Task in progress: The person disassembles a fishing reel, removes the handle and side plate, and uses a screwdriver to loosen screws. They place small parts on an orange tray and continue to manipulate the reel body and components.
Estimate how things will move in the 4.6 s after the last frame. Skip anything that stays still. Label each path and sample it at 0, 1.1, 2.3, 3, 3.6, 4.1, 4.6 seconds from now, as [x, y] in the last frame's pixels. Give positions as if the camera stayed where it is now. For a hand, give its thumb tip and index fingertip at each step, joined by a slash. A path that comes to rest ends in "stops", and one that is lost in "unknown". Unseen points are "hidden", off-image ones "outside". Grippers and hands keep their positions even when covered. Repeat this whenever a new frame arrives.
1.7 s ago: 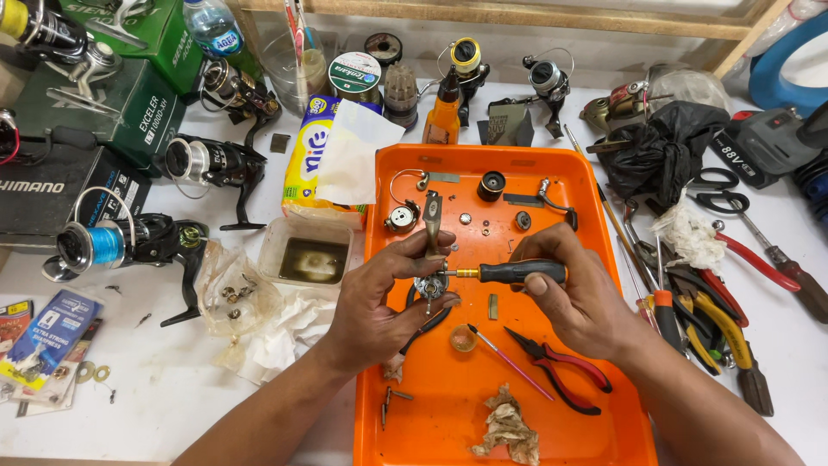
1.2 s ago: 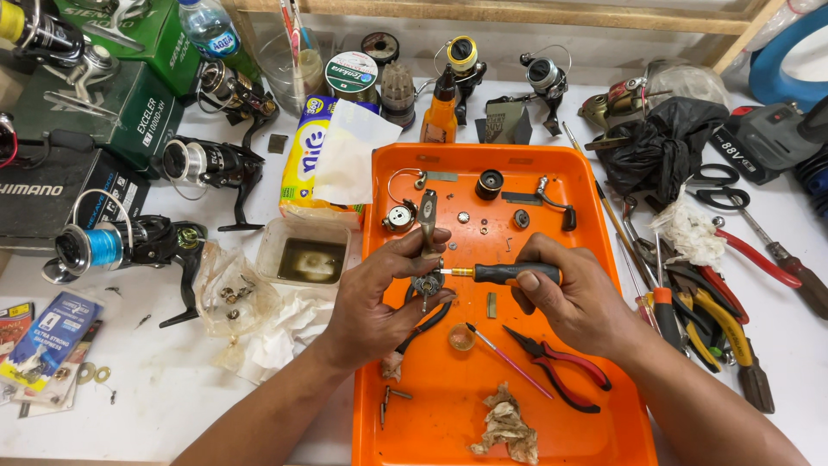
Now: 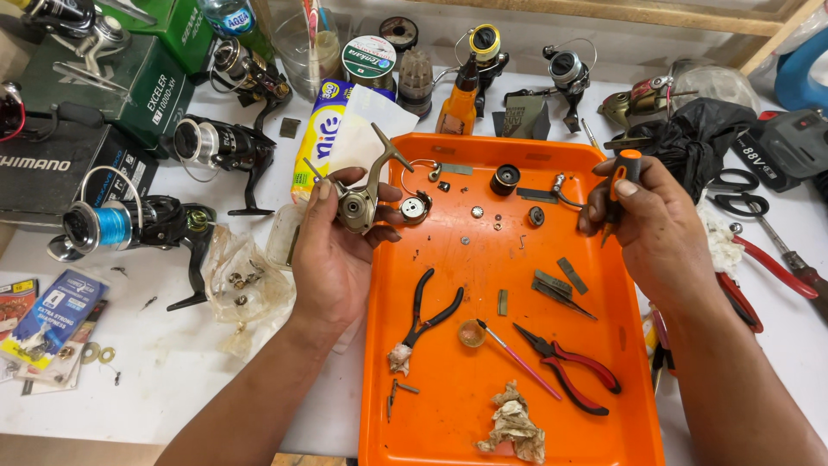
metallic fishing reel body: [358, 207] [357, 209] [356, 209] [363, 210] [369, 211] stops
black screwdriver with orange cap: [620, 189] [642, 193] [568, 191] [560, 204] [584, 214] [644, 154] [598, 191]
reel crank handle with black knob: [567, 198] [567, 198] hidden hidden [570, 195] [586, 168] [564, 187]
left hand: [326, 188]/[359, 178] [323, 190]/[359, 188] [348, 200]/[356, 187] [356, 202]/[364, 192] [366, 208]/[371, 198] [370, 209]/[375, 199] [373, 211]/[378, 201]
right hand: [621, 187]/[603, 173] [625, 179]/[617, 181] [549, 201]/[556, 194] [557, 211]/[549, 194] [582, 227]/[602, 214] [628, 161]/[637, 165] [579, 204]/[601, 185]

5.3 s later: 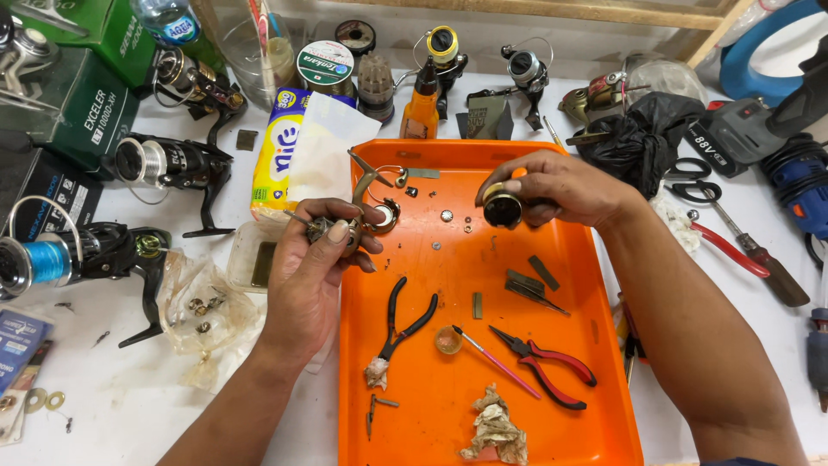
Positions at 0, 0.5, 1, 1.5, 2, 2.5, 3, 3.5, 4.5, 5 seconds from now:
metallic fishing reel body: [342, 233] [335, 231] [326, 229] [322, 230] [360, 242] [346, 239] [355, 243] [378, 252] [397, 271] [320, 230]
black screwdriver with orange cap: hidden hidden [414, 195] [426, 195] [462, 203] [485, 239] [498, 265] [512, 259] [505, 295] [521, 256]
black reel spool: [502, 207] [475, 178] hidden hidden hidden [469, 181] stops
round metallic reel rotor: [384, 215] [384, 215] [384, 215] [402, 234] [416, 254] [464, 295] [473, 281] [475, 272] [464, 283] [487, 238]
left hand: [342, 231]/[348, 221] [333, 225]/[341, 213] [325, 222]/[333, 209] [331, 224]/[339, 211] [408, 257]/[382, 222] [388, 250]/[361, 215] [395, 251]/[373, 219] [414, 270]/[393, 234] [403, 306]/[407, 243] [297, 219]/[312, 200]
right hand: [506, 187]/[485, 204] [474, 190]/[473, 163] [403, 211]/[404, 196] [415, 212]/[410, 218] [433, 225]/[428, 215] [464, 254]/[459, 237] [467, 292]/[459, 262] [489, 286]/[466, 253] [472, 298]/[464, 263] [491, 262]/[492, 220]

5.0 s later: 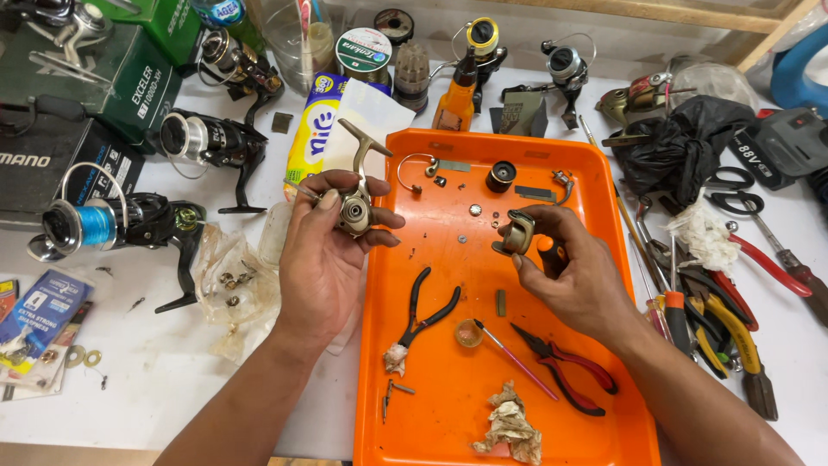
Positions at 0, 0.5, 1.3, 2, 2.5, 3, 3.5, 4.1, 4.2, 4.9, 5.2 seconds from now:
metallic fishing reel body: [354, 214] [343, 213] [361, 224] [353, 223] [381, 233] [377, 233] [375, 238] [348, 224] [346, 222] [352, 224] [359, 226]
black screwdriver with orange cap: [551, 255] [547, 248] [533, 242] [464, 220] [557, 373] [544, 393] [530, 415] [496, 228] [470, 231] [428, 249] [440, 248]
round metallic reel rotor: [517, 234] [511, 236] [497, 238] [404, 213] stops
crumpled grease-stained tissue: [511, 426] [511, 426] [511, 426] [511, 426] [511, 426] [486, 447] [487, 439] [490, 431] stops
left hand: [333, 201]/[349, 184] [351, 212]/[345, 190] [378, 226]/[368, 202] [367, 221]/[354, 196] [389, 237]/[378, 207] [385, 235]/[374, 207] [333, 202]/[379, 205] [317, 195]/[353, 195] [317, 193]/[350, 194] [320, 195]/[357, 195] [334, 201]/[358, 197]
right hand: [520, 259]/[523, 216] [513, 256]/[513, 228] [506, 257]/[502, 231] [436, 239]/[447, 208] [547, 388]/[553, 351] [514, 440]/[522, 447] [496, 441]/[481, 388] [479, 232]/[465, 224] [458, 230]/[446, 224] [430, 256]/[417, 249] [436, 253]/[441, 251]

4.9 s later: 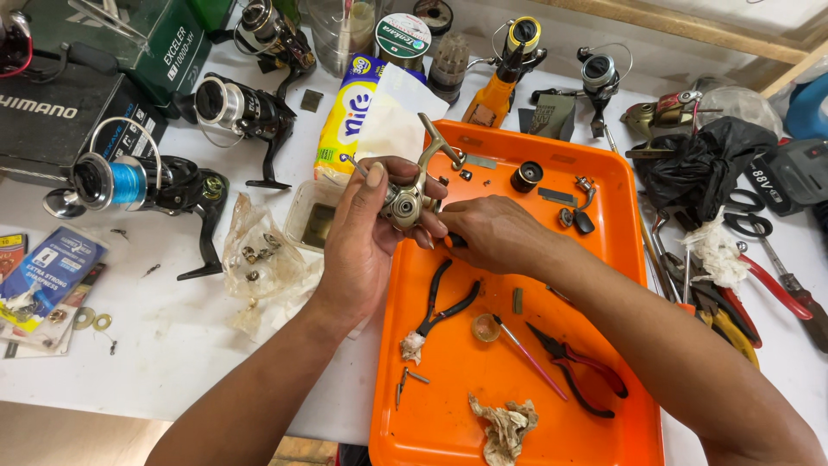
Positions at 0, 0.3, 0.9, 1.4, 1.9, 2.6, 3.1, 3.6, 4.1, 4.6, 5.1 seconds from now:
metallic fishing reel body: [405, 205] [411, 208] [443, 230] [408, 201] [428, 206] [461, 245] [462, 248] [463, 245] [465, 241] [464, 240] [460, 236]
black screwdriver with orange cap: [454, 241] [469, 241] [551, 236] [548, 224] [557, 224] [535, 249] [542, 242] [544, 232] [545, 226] [540, 223] [539, 215]
left hand: [379, 172]/[412, 176] [391, 180]/[412, 179] [446, 248]/[457, 204] [429, 211]/[418, 182] [452, 224]/[445, 181] [479, 263]/[476, 187] [486, 264]/[489, 191] [488, 261]/[498, 195] [489, 258]/[496, 195] [483, 256]/[492, 198] [473, 250]/[483, 194]
right hand: [455, 248]/[443, 240] [465, 245]/[471, 244] [492, 238]/[494, 238] [506, 218]/[513, 221] [513, 215]/[520, 217] [489, 236]/[494, 231] [490, 241]/[492, 245] [491, 239]/[503, 237] [490, 234]/[505, 237] [487, 230]/[502, 235] [482, 226]/[502, 233]

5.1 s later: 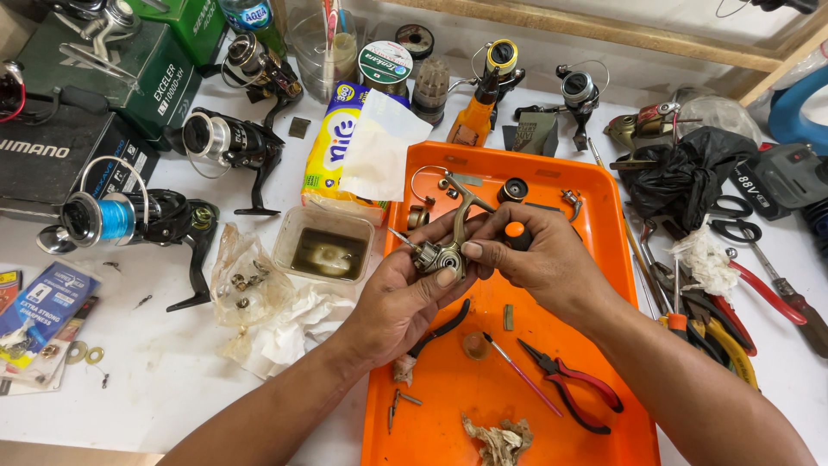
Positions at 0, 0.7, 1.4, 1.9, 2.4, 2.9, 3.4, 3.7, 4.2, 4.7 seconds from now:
metallic fishing reel body: [441, 258] [391, 219] [391, 219] [441, 258] [443, 262] [447, 261] [458, 271] [460, 275] [467, 282] [467, 277]
black screwdriver with orange cap: [517, 234] [482, 230] [440, 259] [507, 300] [502, 287] [497, 276] [502, 275] [501, 273] [517, 261] [521, 264]
left hand: [452, 273]/[463, 216] [386, 222]/[390, 172] [355, 205]/[388, 169] [411, 249]/[443, 198] [420, 274]/[448, 208] [419, 276]/[449, 213] [441, 292]/[456, 220] [432, 275]/[465, 227] [469, 303]/[478, 237] [469, 293]/[474, 235]
right hand: [463, 247]/[483, 253] [455, 235]/[456, 227] [441, 265]/[435, 263] [466, 279]/[469, 272] [461, 276]/[459, 277] [459, 280]/[486, 265] [468, 289]/[492, 261] [472, 287]/[499, 260] [479, 284]/[502, 258] [481, 284]/[501, 266]

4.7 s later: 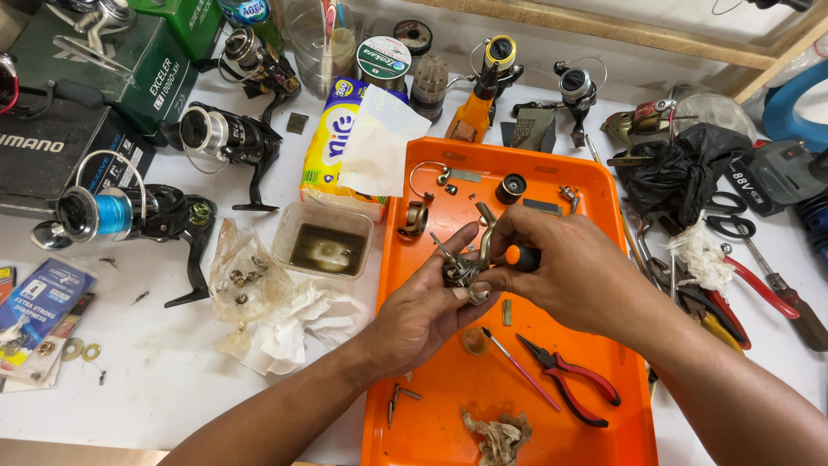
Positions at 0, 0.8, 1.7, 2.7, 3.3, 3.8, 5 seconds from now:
metallic fishing reel body: [467, 272] [446, 250] [461, 268] [474, 282] stops
black screwdriver with orange cap: [521, 258] [511, 352] [527, 361] [535, 283] [532, 278] [543, 271] [544, 312]
left hand: [470, 287]/[474, 229] [449, 270]/[449, 205] [448, 294]/[466, 214] [479, 335]/[478, 227] [485, 329]/[480, 231] [485, 306]/[485, 233] [485, 306]/[484, 232]
right hand: [481, 279]/[501, 260] [504, 351]/[472, 339] [494, 359]/[486, 356] [485, 297]/[505, 283] [483, 301]/[502, 281] [491, 300]/[516, 278] [503, 307]/[499, 298]

